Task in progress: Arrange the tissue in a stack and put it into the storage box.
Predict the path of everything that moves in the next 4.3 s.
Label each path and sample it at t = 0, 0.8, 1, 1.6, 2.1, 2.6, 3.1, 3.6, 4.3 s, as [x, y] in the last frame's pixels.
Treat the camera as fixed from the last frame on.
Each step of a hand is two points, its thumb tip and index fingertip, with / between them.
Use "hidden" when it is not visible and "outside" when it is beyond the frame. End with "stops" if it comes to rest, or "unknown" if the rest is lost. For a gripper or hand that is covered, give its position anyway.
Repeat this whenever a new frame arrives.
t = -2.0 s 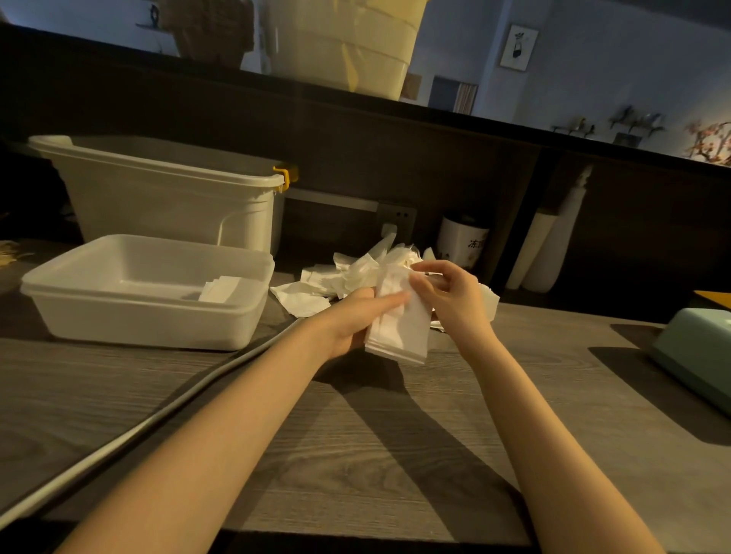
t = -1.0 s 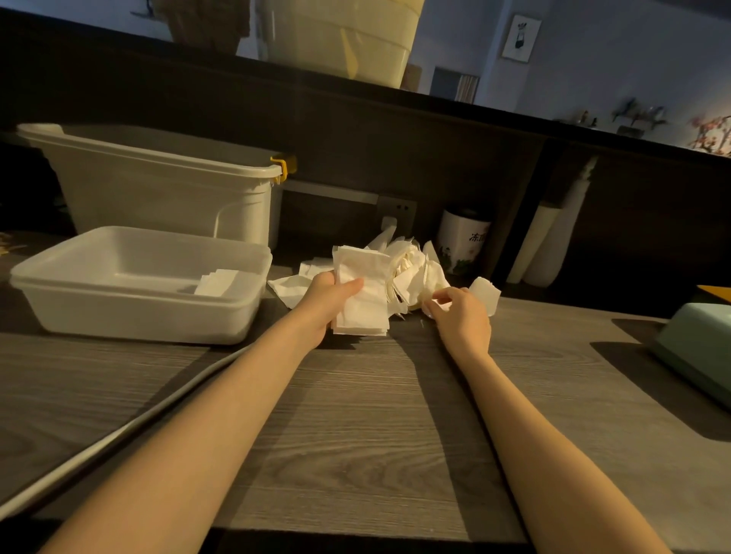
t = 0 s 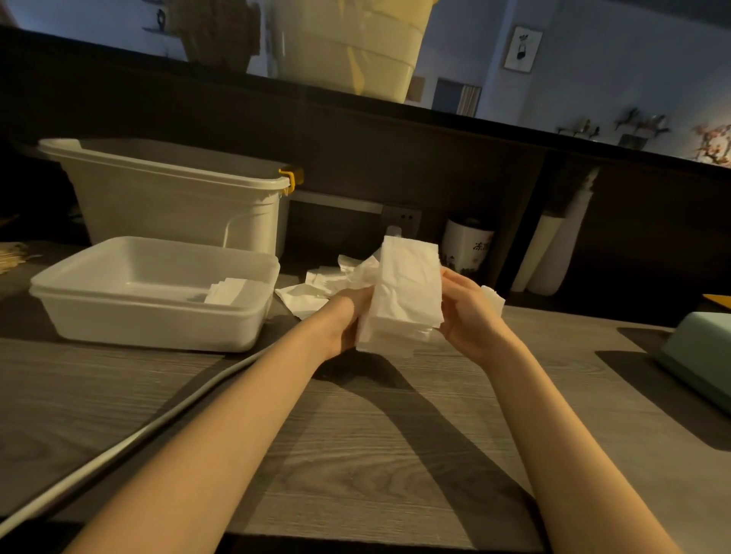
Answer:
stack of white tissues: [392, 326] [385, 303] [368, 284] [361, 350] [361, 353] [380, 353] [371, 309] [234, 232] [183, 279]
left hand: [383, 285]/[393, 293] [383, 287]/[373, 292] [367, 276]/[361, 281] [354, 366]/[332, 312] [356, 355]/[331, 309] [386, 373]/[383, 350] [368, 290]/[366, 296] [236, 218]/[229, 220] [178, 278]/[168, 274]
right hand: [425, 271]/[411, 269] [388, 288]/[407, 283] [377, 303]/[393, 292] [377, 351]/[393, 319] [363, 368]/[399, 311] [386, 311]/[411, 287] [380, 293]/[393, 276] [236, 219]/[255, 198] [250, 249]/[248, 237]

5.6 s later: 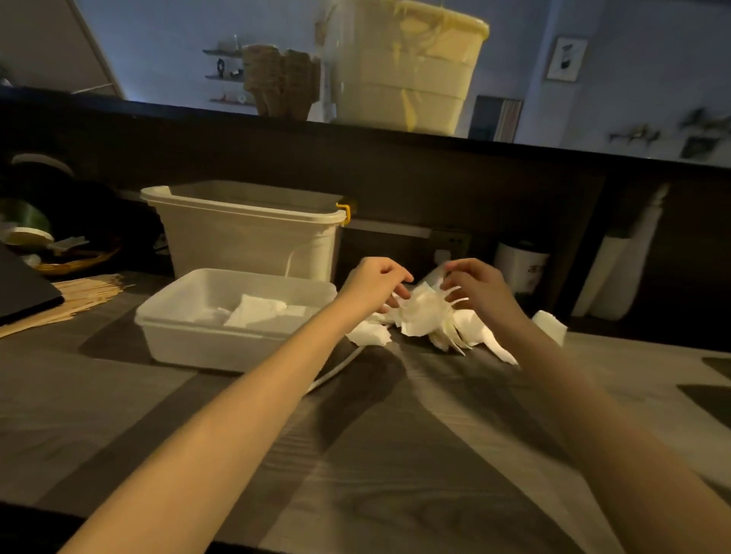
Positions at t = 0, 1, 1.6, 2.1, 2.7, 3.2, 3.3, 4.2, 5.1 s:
stack of white tissues: hidden [428, 316] [444, 301] [432, 313] [406, 308] [401, 311] [398, 311] [441, 345] [442, 346]
white tissue sheet: hidden hidden hidden hidden [469, 336] [458, 332] [462, 325] [455, 317] [450, 338]
left hand: [403, 266]/[411, 276] [404, 296]/[419, 304] [433, 295]/[430, 292] [439, 303]/[429, 298] [416, 311]/[398, 299] [400, 300]/[388, 298] [396, 297]/[385, 298] [438, 295]/[456, 308] [447, 318]/[450, 311]
right hand: [450, 272]/[440, 267] [491, 314]/[494, 308] [451, 297]/[448, 292] [447, 303]/[449, 303] [447, 337]/[461, 325] [466, 319]/[467, 322] [477, 310]/[476, 312] [474, 297]/[463, 304] [452, 303]/[452, 294]

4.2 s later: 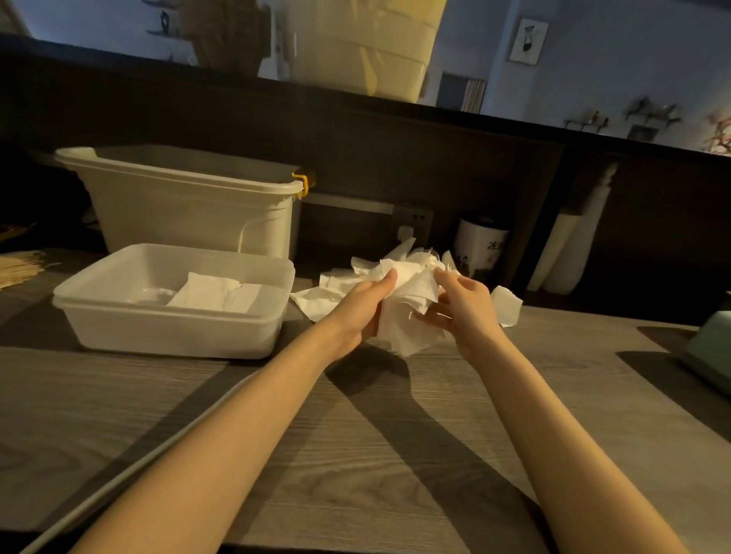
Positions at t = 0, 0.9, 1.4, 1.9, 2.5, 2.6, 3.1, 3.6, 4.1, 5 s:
stack of white tissues: [400, 320] [401, 321] [401, 312] [404, 322] [393, 322] [390, 319] [406, 321] [406, 315] [362, 286] [348, 285]
white tissue sheet: [413, 291] [409, 313] [413, 307] [413, 315] [427, 293] [428, 305] [415, 314] [412, 310] hidden hidden
white tissue sheet: hidden hidden hidden hidden hidden hidden hidden hidden [429, 292] [420, 264]
left hand: [396, 268]/[415, 282] [405, 292]/[409, 285] [410, 287]/[415, 291] [417, 309]/[417, 298] [385, 282]/[398, 293] [387, 279]/[394, 288] [418, 299]/[417, 293] [416, 299]/[407, 295] [362, 272]/[352, 273] [346, 274]/[337, 277]
right hand: [433, 270]/[422, 278] [411, 277]/[411, 267] [426, 267]/[423, 263] [421, 270]/[417, 266] [445, 250]/[438, 244] [432, 259]/[424, 254] [422, 269]/[414, 257] [423, 267]/[413, 257] [441, 292]/[437, 283] [445, 247]/[442, 245]

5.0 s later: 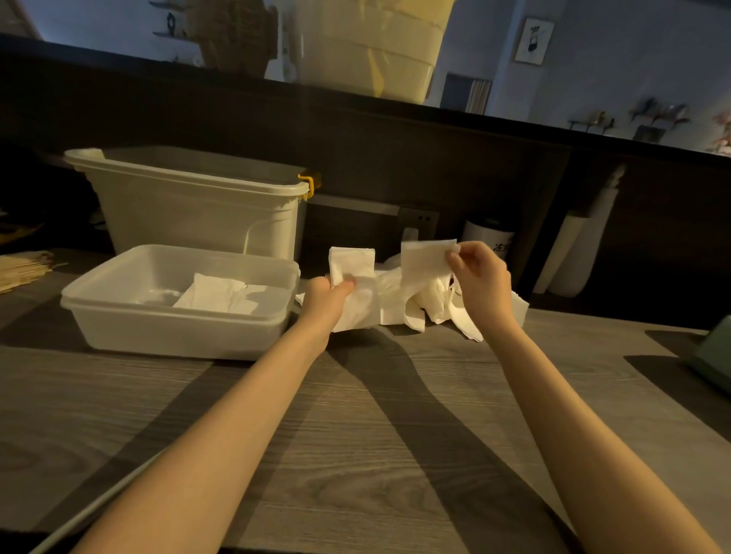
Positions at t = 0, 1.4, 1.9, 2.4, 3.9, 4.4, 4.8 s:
stack of white tissues: [354, 288] [408, 316] [409, 320] [363, 288] [353, 278] [359, 289] [371, 294]
white tissue sheet: [426, 267] [419, 311] [414, 318] hidden hidden hidden hidden
white tissue sheet: hidden hidden hidden hidden [433, 283] [445, 342] [465, 316]
left hand: [351, 276]/[342, 279] [395, 282]/[404, 288] [410, 301]/[408, 298] [353, 268]/[339, 252] [341, 259]/[342, 260] [349, 271]/[348, 269] [360, 274]/[357, 276]
right hand: [451, 250]/[449, 248] [445, 275]/[446, 273] [434, 279]/[436, 280] [427, 288]/[431, 267] [460, 277]/[456, 268] [438, 321]/[441, 315] [468, 281]/[462, 275]

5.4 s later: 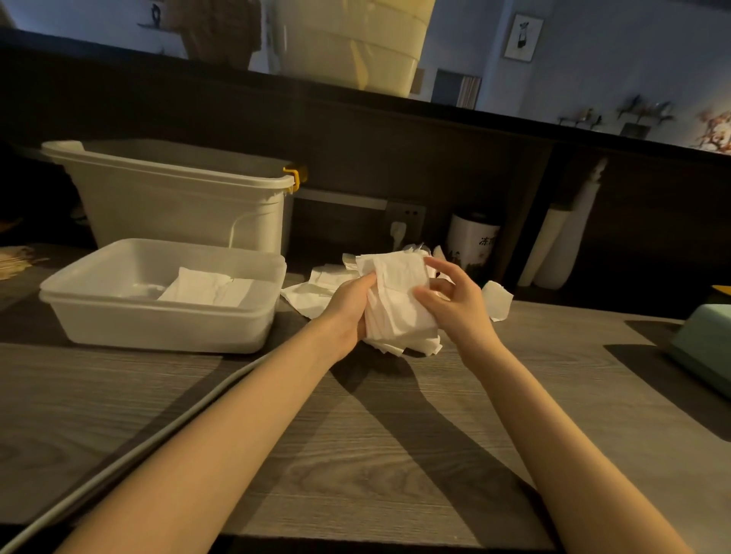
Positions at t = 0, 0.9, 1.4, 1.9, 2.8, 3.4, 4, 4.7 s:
stack of white tissues: [391, 302] [394, 297] [371, 283] [351, 283] [394, 317] [387, 319] [394, 309] [346, 290]
white tissue sheet: [413, 333] [413, 333] [413, 333] [413, 330] [413, 312] [423, 299] [397, 301] hidden
left hand: [376, 272]/[389, 276] [390, 280]/[392, 277] [369, 270]/[367, 269] [348, 270]/[345, 268] [399, 311]/[396, 302] [395, 302]/[399, 299] [397, 301]/[394, 292] [343, 282]/[336, 273]
right hand: [414, 281]/[424, 252] [414, 276]/[423, 251] [432, 279]/[422, 270] [409, 318]/[415, 316] [430, 274]/[412, 291] [436, 273]/[430, 275] [422, 274]/[420, 269] [409, 324]/[417, 320]

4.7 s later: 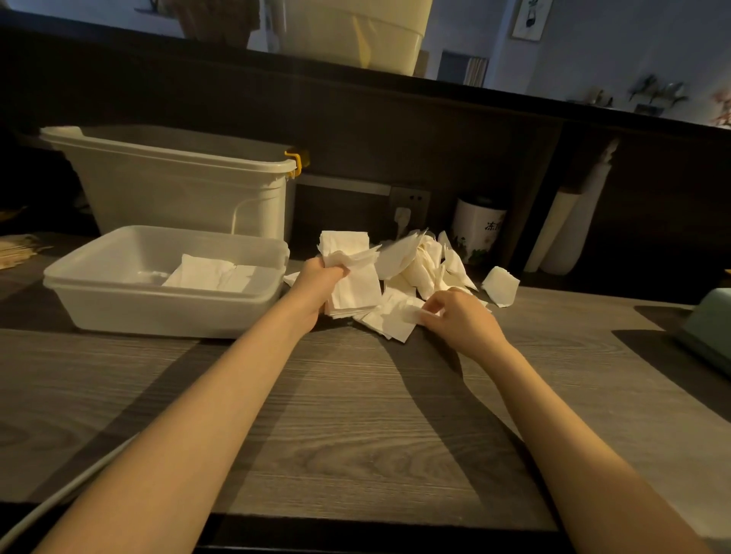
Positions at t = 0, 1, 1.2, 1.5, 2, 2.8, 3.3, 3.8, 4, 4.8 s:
stack of white tissues: [349, 275] [386, 296] [387, 296] [383, 299] [390, 311] [390, 304] [400, 298] [353, 262] [348, 262] [346, 270]
white tissue sheet: [408, 313] [406, 284] [406, 285] [402, 278] [411, 281] [433, 282] [406, 294] hidden hidden hidden
white tissue sheet: [386, 319] [386, 319] [386, 319] [386, 319] [386, 319] [386, 319] [386, 319] [386, 319] [381, 319] [418, 273]
left hand: [347, 268]/[340, 259] [382, 280]/[386, 284] [382, 281]/[389, 284] [377, 282]/[386, 285] [392, 289]/[392, 290] [387, 283]/[394, 285] [410, 291]/[398, 284] [349, 256]/[341, 240] [347, 255]/[335, 242] [341, 259]/[331, 260]
right hand: [414, 309]/[422, 306] [425, 291]/[410, 257] [419, 293]/[411, 255] [433, 292]/[424, 244] [429, 267]/[424, 272] [446, 257]/[435, 265] [423, 264]/[426, 258] [394, 317]/[398, 301] [379, 335]/[387, 306] [439, 256]/[434, 254]

